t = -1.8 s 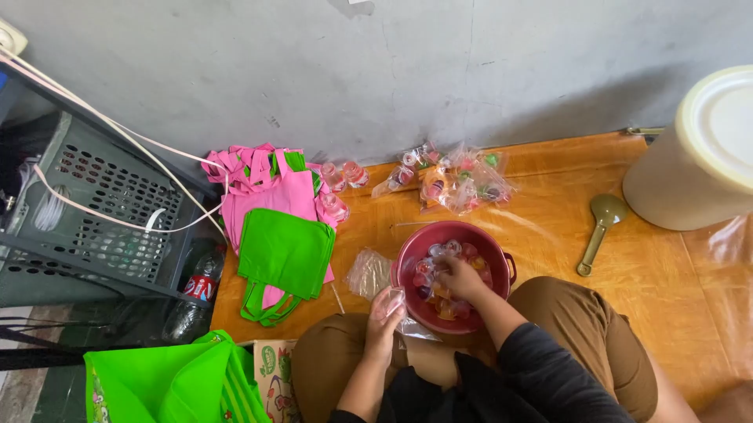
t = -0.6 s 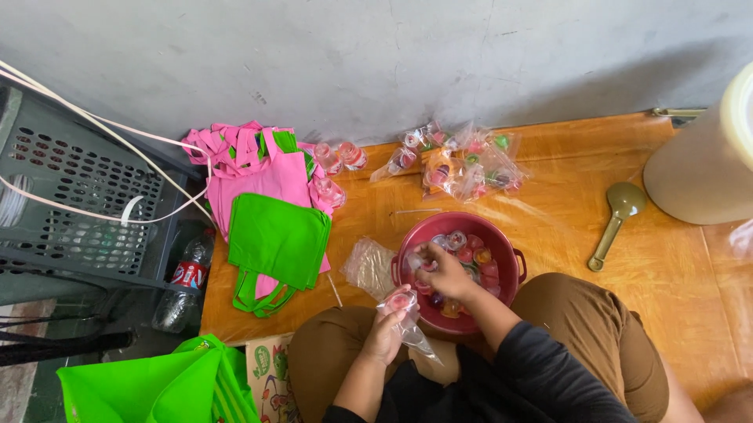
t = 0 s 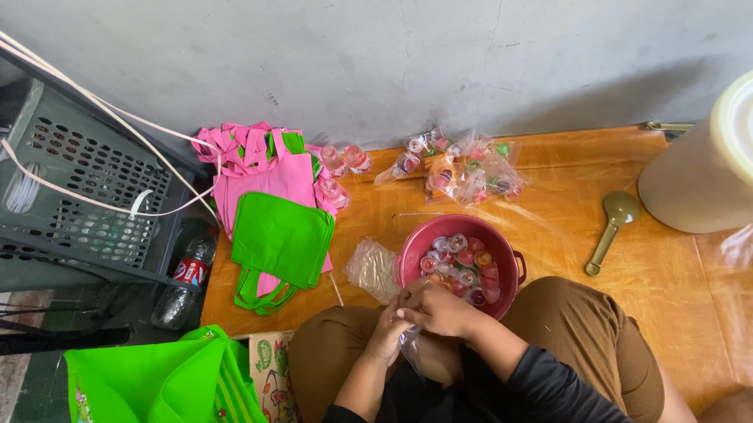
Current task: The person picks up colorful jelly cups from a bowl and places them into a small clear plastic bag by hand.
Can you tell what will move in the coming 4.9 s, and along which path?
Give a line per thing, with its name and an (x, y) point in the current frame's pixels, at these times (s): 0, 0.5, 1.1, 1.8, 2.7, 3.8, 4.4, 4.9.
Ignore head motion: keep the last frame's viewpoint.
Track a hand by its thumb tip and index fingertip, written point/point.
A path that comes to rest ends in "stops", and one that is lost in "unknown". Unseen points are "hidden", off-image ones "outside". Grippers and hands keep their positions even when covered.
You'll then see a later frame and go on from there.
small clear plastic bag: (409, 337) (411, 324) (412, 314) (412, 313) (412, 314) (410, 340) (413, 331) (410, 324)
red jelly cup: hidden hidden (422, 274) (412, 310) hidden hidden hidden hidden
left hand: (416, 318)/(417, 295) (413, 305)/(416, 302) (425, 316)/(414, 289) (432, 320)/(419, 288) (416, 302)/(410, 286) (400, 315)/(422, 301) (410, 310)/(421, 296) (403, 300)/(413, 288)
right hand: (397, 315)/(413, 325) (428, 277)/(424, 260) (416, 278)/(415, 267) (407, 294)/(397, 287) (458, 274)/(452, 255) (409, 315)/(399, 312) (465, 261)/(465, 248) (459, 273)/(455, 270)

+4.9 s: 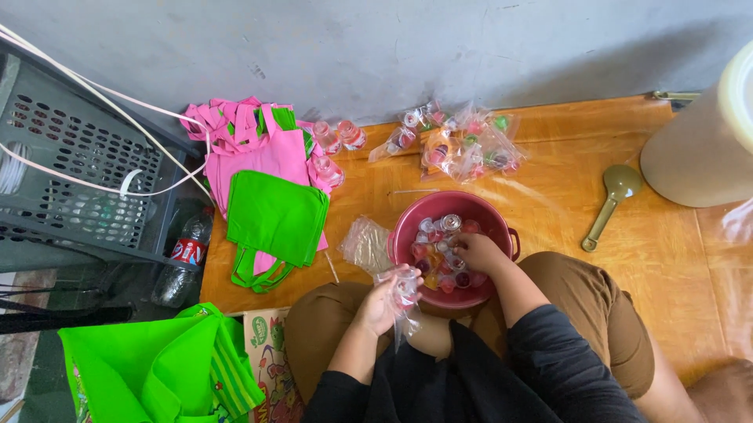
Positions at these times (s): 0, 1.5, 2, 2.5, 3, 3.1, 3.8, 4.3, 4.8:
small clear plastic bag: (404, 300) (411, 306) (411, 309) (412, 313) (405, 332) (408, 338) (412, 308) (416, 307) (418, 307)
left hand: (397, 276)/(407, 264) (416, 297)/(417, 281) (414, 296)/(416, 275) (413, 304)/(418, 284) (407, 302)/(416, 285) (410, 306)/(417, 291) (417, 303)/(413, 289) (405, 289)/(408, 284) (407, 288)/(407, 282)
right hand: (454, 249)/(451, 246) (453, 256)/(452, 254) (443, 252)/(451, 238) (412, 277)/(406, 273) (416, 328)/(397, 311) (419, 329)/(409, 317) (426, 310)/(414, 289) (437, 295)/(439, 291) (426, 295)/(424, 289)

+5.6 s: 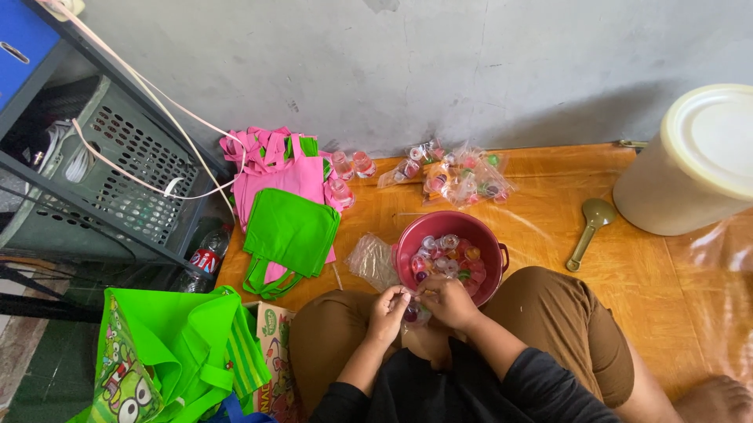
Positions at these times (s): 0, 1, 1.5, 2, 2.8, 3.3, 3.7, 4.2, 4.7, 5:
small clear plastic bag: (415, 311) (406, 300) (433, 215) (438, 202) stops
small clear plastic bag: hidden hidden hidden hidden hidden (358, 258) (353, 259) (413, 291) (413, 306) (411, 316)
green jelly cup: hidden hidden (427, 219) (451, 209) (451, 209) (451, 209) (451, 209) (451, 209) hidden hidden
left hand: (408, 295)/(408, 289) (392, 286)/(397, 290) (366, 280)/(366, 272) (370, 271)/(353, 256) (365, 266)/(363, 260) (351, 261)/(347, 268) (340, 260)/(341, 258) (407, 282)/(397, 290) (406, 299)/(400, 282) (400, 292)/(395, 302)
right hand: (418, 300)/(417, 295) (417, 298)/(415, 299) (448, 230)/(451, 209) (451, 265)/(452, 255) (448, 276)/(448, 269) (448, 275)/(448, 269) (451, 273)/(449, 269) (423, 281)/(416, 261) (417, 292)/(411, 286) (411, 292)/(408, 293)

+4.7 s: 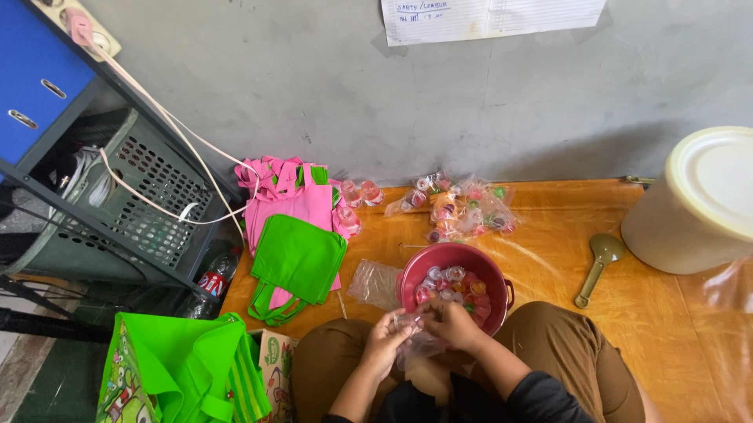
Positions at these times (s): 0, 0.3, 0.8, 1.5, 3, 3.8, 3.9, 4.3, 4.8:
small clear plastic bag: (418, 337) (415, 347) (416, 331) (414, 306) (409, 356) (410, 348) (410, 348) (412, 351) (417, 356)
left hand: (411, 330)/(405, 311) (405, 321)/(400, 331) (407, 323)/(396, 335) (365, 308)/(396, 313) (408, 327)/(422, 326) (410, 326)/(423, 324) (410, 326)/(425, 324) (415, 329)/(424, 331) (423, 333)/(422, 328)
right hand: (422, 323)/(416, 316) (416, 322)/(413, 324) (430, 302)/(431, 309) (441, 294)/(437, 295) (418, 338)/(417, 342) (424, 320)/(417, 313) (424, 320)/(419, 314) (423, 323)/(419, 316) (425, 330)/(421, 317)

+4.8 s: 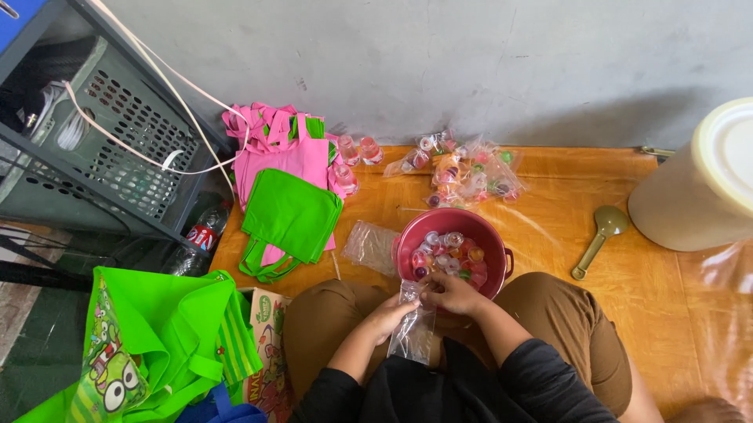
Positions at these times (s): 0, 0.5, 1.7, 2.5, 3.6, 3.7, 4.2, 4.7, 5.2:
small clear plastic bag: (413, 322) (414, 307) (408, 312) (404, 307) (402, 309) (402, 310) (403, 309) (403, 307) (333, 318)
red jelly cup: hidden hidden (425, 272) (400, 296) (402, 300) (402, 302) (403, 308) (400, 308) (329, 323)
left hand: (420, 300)/(419, 293) (410, 291)/(411, 290) (419, 301)/(416, 290) (407, 287)/(406, 280) (411, 296)/(407, 291) (411, 298)/(407, 292) (398, 287)/(404, 289) (394, 277)/(410, 282) (295, 303)/(331, 289)
right hand: (423, 297)/(419, 284) (434, 301)/(438, 290) (434, 270)/(430, 259) (436, 301)/(436, 296) (438, 302)/(439, 283) (441, 304)/(438, 284) (427, 276)/(429, 265) (437, 268)/(436, 262) (397, 279)/(392, 272)

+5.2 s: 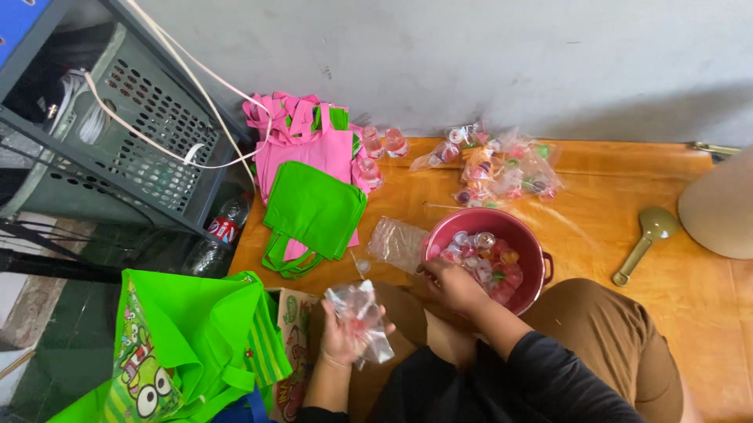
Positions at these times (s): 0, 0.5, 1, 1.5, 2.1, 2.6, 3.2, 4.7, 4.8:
small clear plastic bag: (360, 320) (377, 319) (389, 318) (431, 328) (424, 305) (431, 310) (434, 324) stops
red jelly cup: (355, 324) (370, 335) (378, 326) (422, 342) (421, 322) (430, 324) (433, 335) hidden hidden
whitish jelly cup: (362, 267) (369, 256) (376, 245) (438, 322) (448, 305) (453, 304) (454, 315) (456, 338) (451, 341)
purple jelly cup: (449, 275) (449, 275) (449, 275) (449, 275) (452, 264) (454, 254) (444, 294) (436, 318) (434, 319)
left hand: (321, 303)/(357, 289) (358, 309)/(384, 295) (373, 297)/(411, 297) (419, 301)/(447, 307) (401, 280)/(430, 282) (418, 286)/(440, 286) (430, 292)/(440, 286) (426, 292)/(444, 292) (424, 292)/(441, 297)
right hand: (425, 280)/(419, 272) (376, 279)/(363, 275) (395, 263)/(388, 262) (482, 253)/(476, 261) (446, 286)/(442, 274) (453, 263)/(446, 251) (438, 301)/(424, 292) (433, 289)/(435, 289) (434, 310)/(432, 298)

